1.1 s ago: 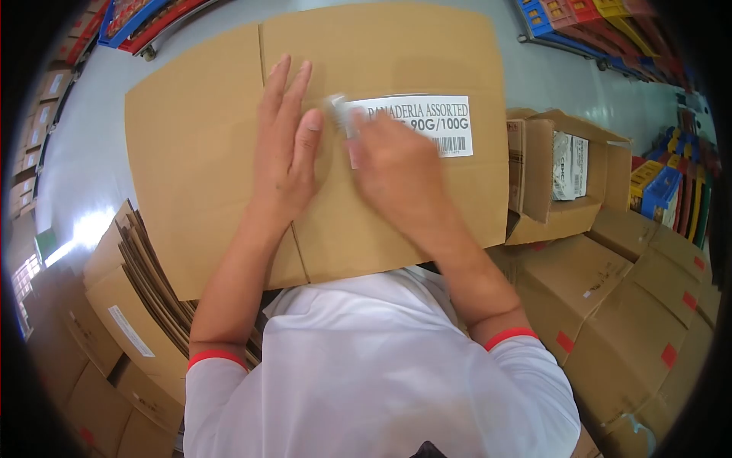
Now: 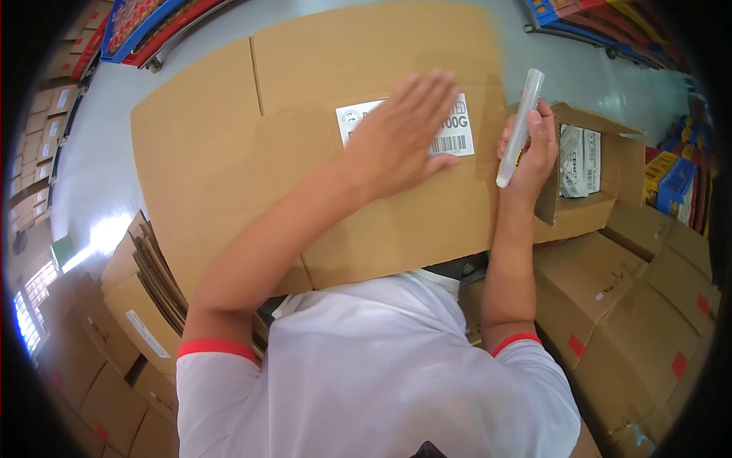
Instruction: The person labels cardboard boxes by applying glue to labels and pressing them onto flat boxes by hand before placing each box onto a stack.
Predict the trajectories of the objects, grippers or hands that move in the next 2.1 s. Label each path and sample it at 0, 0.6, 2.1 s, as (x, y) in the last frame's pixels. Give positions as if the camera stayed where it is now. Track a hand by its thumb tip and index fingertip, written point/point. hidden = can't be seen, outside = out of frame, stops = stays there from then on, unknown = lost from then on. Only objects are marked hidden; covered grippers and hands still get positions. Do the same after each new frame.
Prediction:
flat cardboard box with white label: (320, 149) (288, 154) (151, 318)
left hand: (454, 157)/(450, 87) (260, 183)/(227, 140) (122, 335)/(111, 344)
right hand: (533, 111)/(524, 95) (523, 119)/(517, 101) (515, 101)/(498, 66)

